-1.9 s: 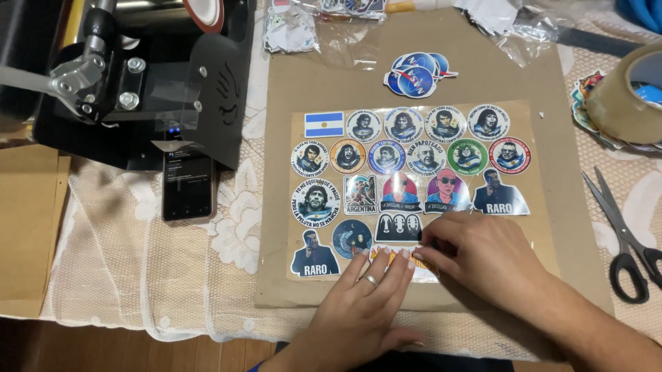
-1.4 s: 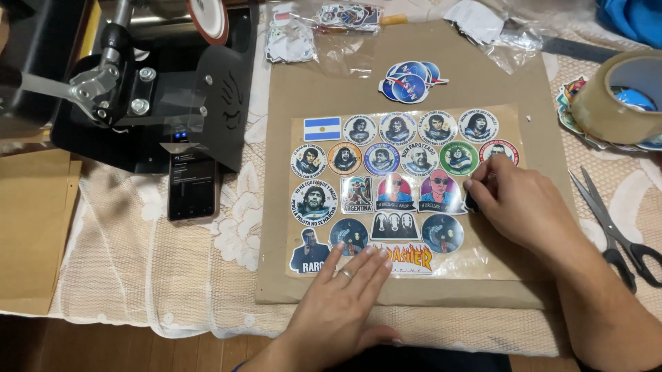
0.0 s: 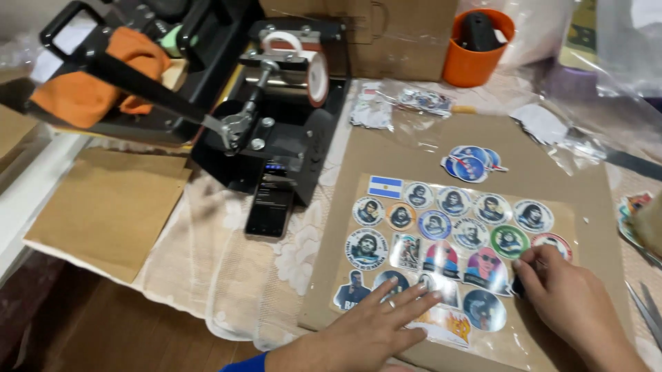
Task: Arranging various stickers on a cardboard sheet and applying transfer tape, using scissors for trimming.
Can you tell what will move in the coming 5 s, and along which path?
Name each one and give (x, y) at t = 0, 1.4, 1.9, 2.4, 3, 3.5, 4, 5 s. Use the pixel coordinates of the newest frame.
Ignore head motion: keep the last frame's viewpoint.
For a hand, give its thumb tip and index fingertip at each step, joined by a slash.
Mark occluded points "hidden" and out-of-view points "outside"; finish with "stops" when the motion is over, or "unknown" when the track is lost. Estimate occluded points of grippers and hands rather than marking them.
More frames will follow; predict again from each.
stack of round stickers: (465, 166) (465, 166) (465, 166) (465, 166) (466, 168) (468, 156) (426, 254) (446, 225)
strip of clear tape: hidden (274, 184) (275, 187) (397, 218) hidden hidden hidden hidden
left hand: (414, 369)/(415, 337) (263, 184)/(267, 175) (261, 195)/(263, 195) (387, 220)/(388, 215) (376, 206)/(382, 189) (385, 212)/(365, 172) (402, 248)/(389, 205) (413, 247)/(395, 188)
right hand: (519, 264)/(527, 272) (507, 265)/(521, 268) (508, 265)/(523, 268) (523, 252)/(528, 245) (463, 174)/(477, 146) (462, 156)/(472, 135) (444, 283)/(435, 282) (453, 234)/(466, 220)

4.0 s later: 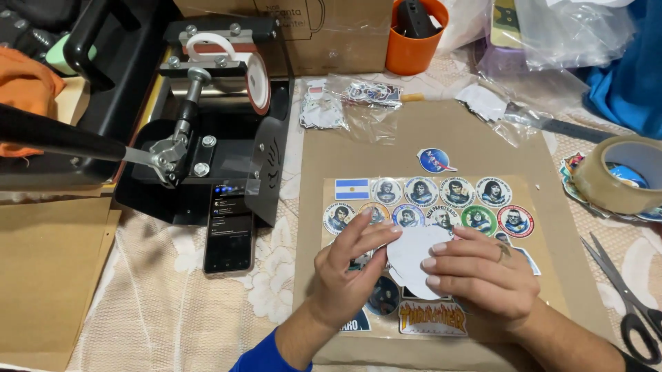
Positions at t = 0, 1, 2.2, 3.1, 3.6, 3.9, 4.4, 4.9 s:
black-handled scissors: (627, 296) (627, 296) (627, 296) (627, 296) (622, 282) (630, 296) (647, 299) (539, 335)
stack of round stickers: (419, 258) (424, 217) (426, 242) (413, 254) (416, 278) stops
strip of clear tape: hidden hidden hidden hidden hidden hidden (439, 268) (483, 267)
left hand: (387, 252)/(368, 211) (397, 248)/(365, 189) (409, 262)/(395, 214) (393, 256)/(383, 204) (392, 239)/(393, 235) (399, 249)/(399, 244) (409, 269)/(419, 261) (457, 263)/(452, 263)
right hand: (441, 283)/(430, 282) (430, 224)/(439, 207) (437, 246)/(453, 219) (431, 270)/(423, 264) (620, 296)/(619, 271) (647, 330)/(653, 291) (640, 312)/(648, 286) (493, 357)/(503, 352)

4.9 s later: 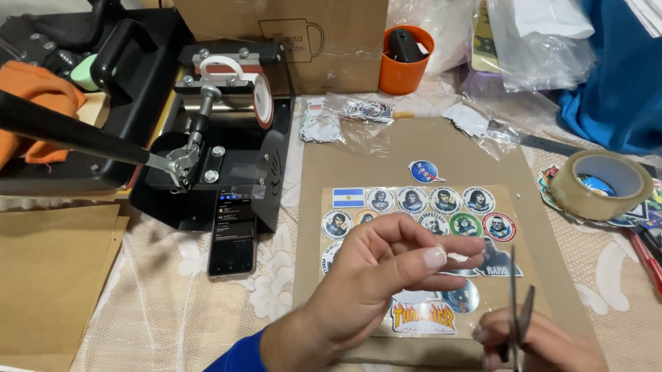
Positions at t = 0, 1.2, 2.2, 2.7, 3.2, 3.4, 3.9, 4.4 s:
black-handled scissors: (515, 325) (471, 298) (576, 299) stops
stack of round stickers: (416, 295) (416, 295) (416, 295) (416, 295) (416, 295) (416, 295) (416, 295) (408, 281)
strip of clear tape: (460, 258) (443, 240) (408, 291) (396, 262) hidden hidden hidden hidden
left hand: (439, 255)/(436, 256) (452, 250)/(462, 182) (399, 292)/(392, 236) (390, 278)/(378, 226) (393, 298)/(376, 231) (393, 296)/(379, 232) (393, 296)/(385, 237) (391, 295)/(384, 238)
right hand: (480, 355)/(489, 350) (449, 315)/(468, 302) (581, 320)/(579, 287) (406, 267)/(405, 262) (399, 278)/(400, 287) (397, 279)/(400, 291) (402, 281)/(416, 279) (413, 287)/(407, 257)

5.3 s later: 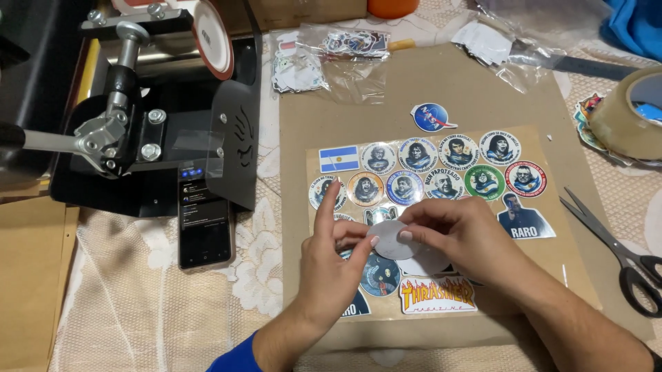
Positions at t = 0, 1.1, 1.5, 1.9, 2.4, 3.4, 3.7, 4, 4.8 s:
black-handled scissors: (618, 248) (618, 248) (618, 248) (618, 248) hidden hidden (477, 346) (462, 327) (525, 300)
round blue Volkswagen sticker: (395, 240) (544, 271) (529, 262) stops
strip of clear tape: hidden hidden hidden hidden hidden (394, 243) (447, 291) (443, 285) (402, 255)
left hand: (373, 240)/(334, 182) (367, 237)/(327, 184) (366, 238)/(329, 186) (377, 241)/(341, 182) (355, 221)/(357, 212) (384, 245)/(386, 241) (423, 289)/(440, 280) (424, 291)/(433, 284) (396, 262)/(398, 255)
right hand: (403, 233)/(401, 229) (550, 301)/(551, 289) (544, 293)/(539, 277) (489, 264)/(480, 245) (498, 191)/(488, 164) unknown

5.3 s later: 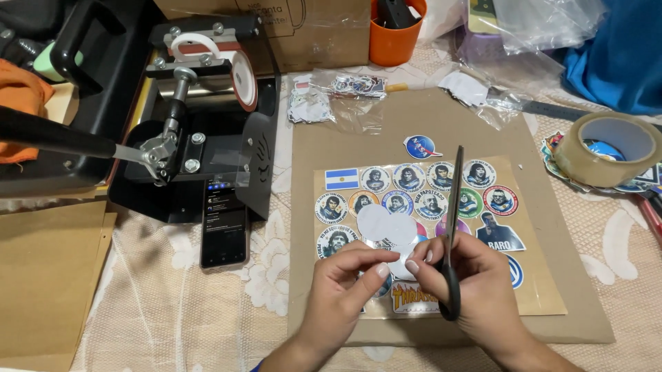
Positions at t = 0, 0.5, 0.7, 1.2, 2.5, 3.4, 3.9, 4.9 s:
black-handled scissors: (450, 238) (451, 214) (448, 219) (442, 217) (454, 206) (613, 196) (586, 205) (480, 249)
round Alfa Romeo sticker: (373, 221) (375, 221) (375, 222) (387, 212) (404, 223) (528, 278) (585, 287) (554, 289)
strip of clear tape: (401, 258) hidden hidden hidden hidden hidden hidden (423, 233)
left hand: (385, 266)/(395, 254) (379, 243)/(372, 205) (376, 238)/(369, 209) (376, 212)/(375, 206) (395, 231)/(401, 209) (508, 294)/(481, 291) (538, 298)/(535, 294) (418, 226)/(416, 213)
right hand: (411, 265)/(431, 266) (423, 237)/(440, 233) (425, 239)/(440, 238) (417, 240)/(434, 236) (421, 222)/(438, 217) (576, 201)/(591, 199) (566, 211)/(580, 215) (519, 276)/(500, 241)

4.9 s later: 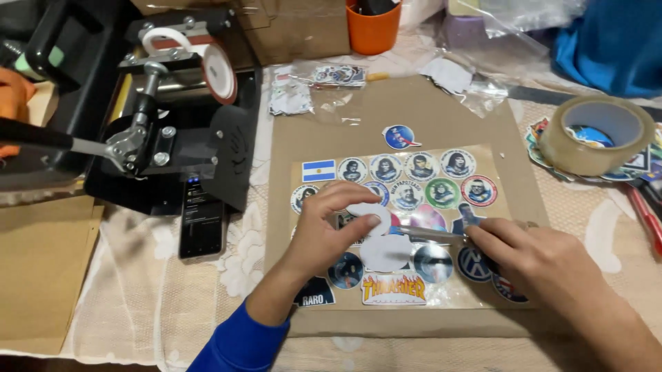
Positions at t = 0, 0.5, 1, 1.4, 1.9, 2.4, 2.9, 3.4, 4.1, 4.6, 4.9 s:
black-handled scissors: (457, 239) (438, 238) (447, 243) (444, 239) (582, 221) hidden hidden hidden (615, 226) stops
strip of clear tape: (385, 222) (384, 226) (392, 235) (389, 231) (388, 222) (423, 197) (429, 194) hidden hidden hidden hidden
left hand: (379, 215)/(379, 202) (383, 226)/(383, 222) (389, 234)/(389, 212) (385, 228)/(385, 227) (385, 223)/(390, 219) (418, 201)/(417, 199) (419, 197)/(419, 196) (379, 159)/(383, 148) (385, 233)/(395, 216) (369, 239)/(385, 210) (372, 208)/(377, 196)
right hand: (494, 266)/(474, 230) (487, 245)/(453, 230) (488, 256)/(464, 239) (487, 259)/(461, 237) (596, 249)/(595, 211) (452, 189)/(452, 179) (438, 198)/(437, 181) (486, 164)/(488, 158) (427, 206)/(417, 211) (416, 203)/(412, 201) (408, 210)/(410, 195)

